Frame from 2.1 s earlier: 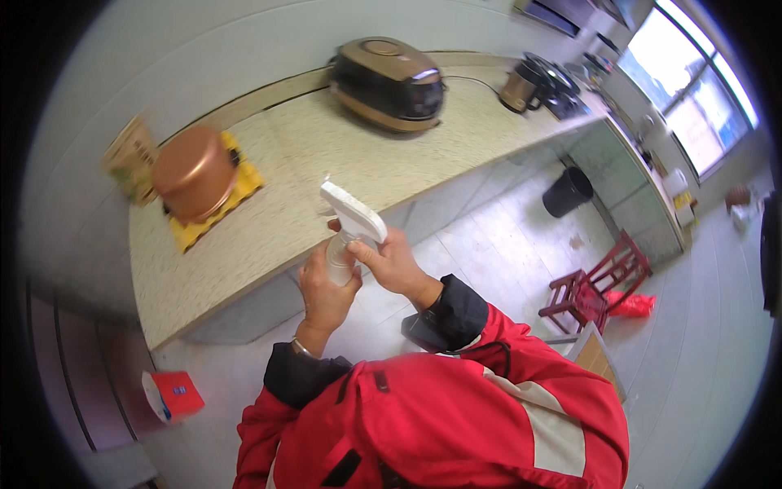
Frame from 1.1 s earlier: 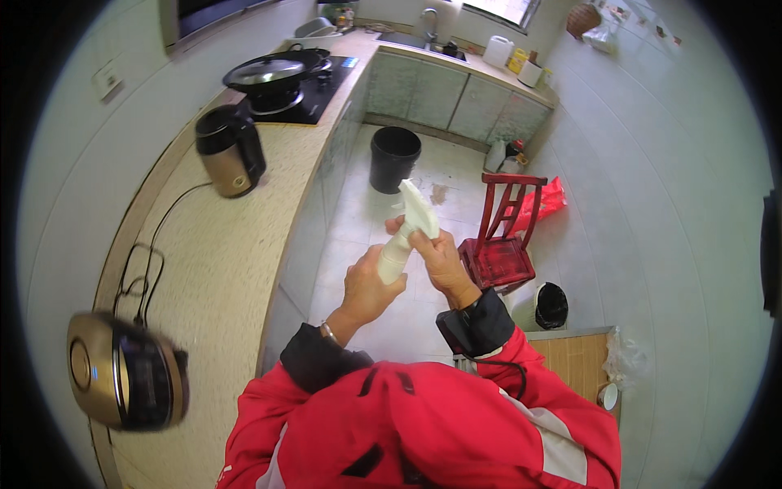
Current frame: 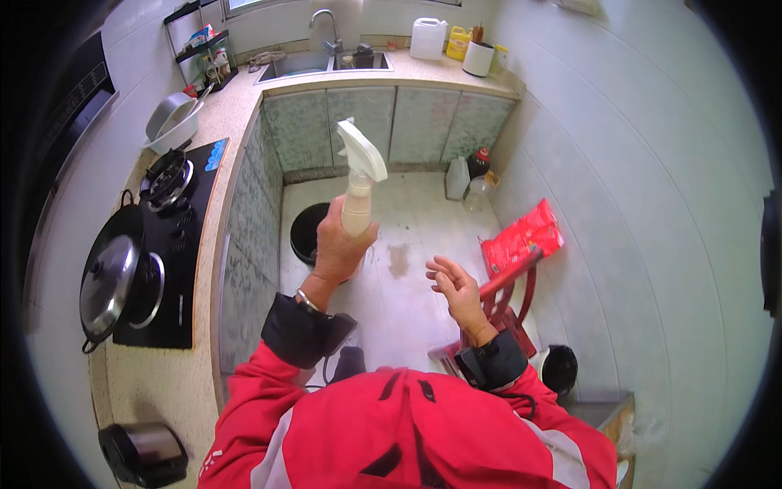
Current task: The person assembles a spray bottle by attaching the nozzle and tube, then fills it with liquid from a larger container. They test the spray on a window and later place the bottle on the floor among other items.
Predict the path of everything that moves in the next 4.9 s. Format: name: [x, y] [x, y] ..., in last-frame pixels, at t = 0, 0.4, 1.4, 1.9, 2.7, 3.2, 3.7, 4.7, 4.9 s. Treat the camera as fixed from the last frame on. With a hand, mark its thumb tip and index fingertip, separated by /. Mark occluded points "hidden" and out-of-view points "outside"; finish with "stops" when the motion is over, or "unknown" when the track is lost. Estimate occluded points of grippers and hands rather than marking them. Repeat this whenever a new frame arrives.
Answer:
white spray bottle: [358, 196] [358, 127] [433, 47] outside outside outside [373, 30] [392, 188] [389, 229]
left hand: [373, 227]/[358, 205] [370, 142]/[363, 134] [436, 26]/[429, 22] outside outside outside [381, 33]/[368, 23] [376, 189]/[372, 200] [381, 234]/[374, 247]
right hand: [436, 274]/[434, 258] [407, 187]/[411, 174] [438, 72]/[441, 64] [448, 75]/[450, 69] [462, 85]/[462, 80] [450, 76]/[448, 71] [396, 70]/[386, 68] [384, 131]/[375, 136] [375, 152]/[367, 157]

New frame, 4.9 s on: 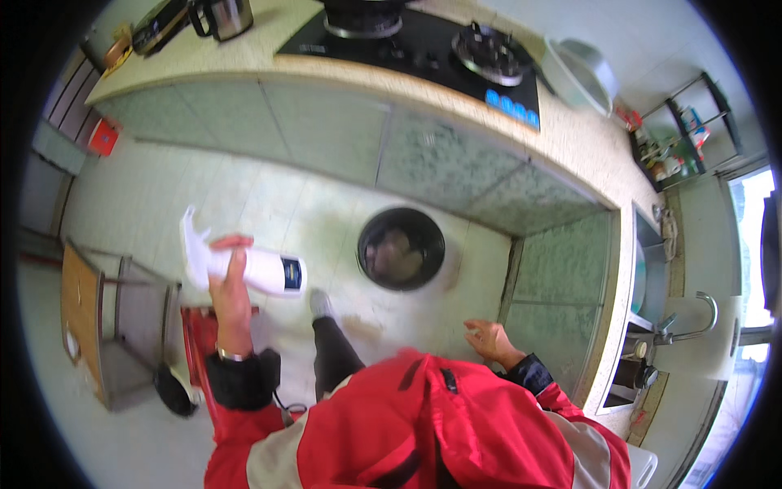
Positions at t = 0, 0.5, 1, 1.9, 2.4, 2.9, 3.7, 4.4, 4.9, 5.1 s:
white spray bottle: [250, 268] [140, 208] [106, 217] [85, 195] [71, 182] [62, 140] [78, 116] [108, 93] [127, 87] [130, 88]
left hand: [240, 251]/[233, 237] [137, 197]/[134, 193] [104, 205]/[103, 207] [87, 189]/[85, 192] [70, 178]/[70, 180] [60, 140]/[61, 140] [77, 114]/[79, 113] [107, 92]/[109, 92] [127, 85]/[128, 85] [131, 86]/[131, 86]
right hand: [466, 335]/[465, 323] [360, 210]/[359, 206] [216, 146]/[213, 147] [128, 135]/[129, 136] [95, 131]/[95, 131] [73, 138]/[73, 129] [82, 122]/[85, 118] [98, 110]/[102, 109] [105, 118]/[108, 119] [106, 122]/[109, 123]

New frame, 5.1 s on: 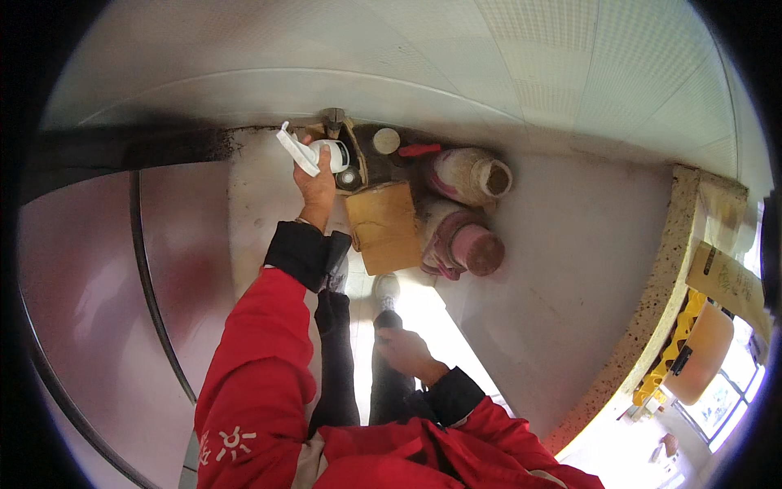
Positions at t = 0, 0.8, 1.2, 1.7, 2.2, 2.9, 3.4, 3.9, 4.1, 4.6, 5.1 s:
white spray bottle: [320, 154] [326, 158] [320, 165] [324, 165] [323, 173] [327, 165] [327, 155] [313, 146] [326, 151] [348, 141] [342, 139]
left hand: [326, 146]/[311, 137] [331, 151]/[316, 148] [310, 163]/[298, 164] [330, 165]/[312, 161] [333, 182]/[316, 174] [349, 170]/[327, 157] [348, 161]/[328, 148] [321, 142]/[309, 135] [340, 153]/[322, 141] [361, 145]/[345, 134] [336, 150]/[317, 136]
right hand: [380, 348]/[380, 334] [380, 344]/[378, 335] [381, 340]/[380, 333] [396, 206]/[398, 196] [336, 122]/[358, 119] [324, 132]/[335, 123] [333, 134]/[346, 128] [358, 189]/[357, 183] [354, 195]/[353, 183] [352, 197]/[352, 188] [353, 204]/[350, 191]

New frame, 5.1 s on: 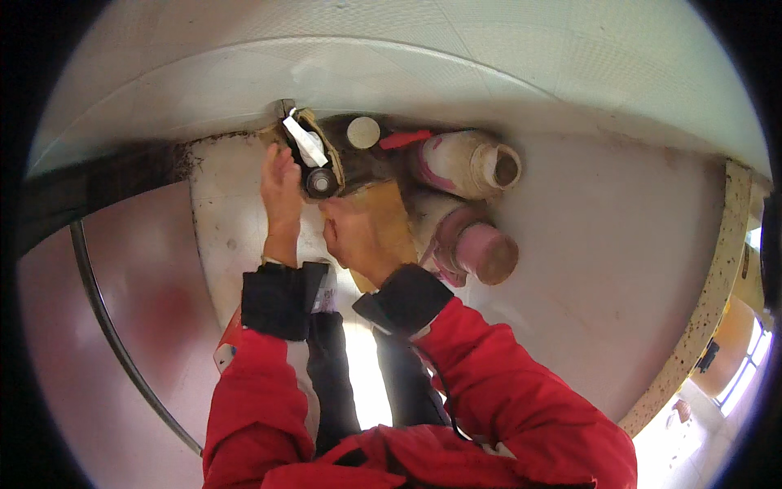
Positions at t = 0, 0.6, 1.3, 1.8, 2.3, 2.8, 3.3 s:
left hand: [300, 159]/[277, 145] [281, 137]/[275, 138] [277, 169]/[280, 178] [479, 441]/[484, 433] outside [640, 465]/[641, 461] [646, 434]/[646, 432]
right hand: [330, 222]/[323, 207] [352, 290]/[347, 278] [383, 335]/[378, 322] [416, 411]/[408, 396] [507, 438]/[506, 429] [554, 431]/[554, 425] [579, 427]/[580, 424]

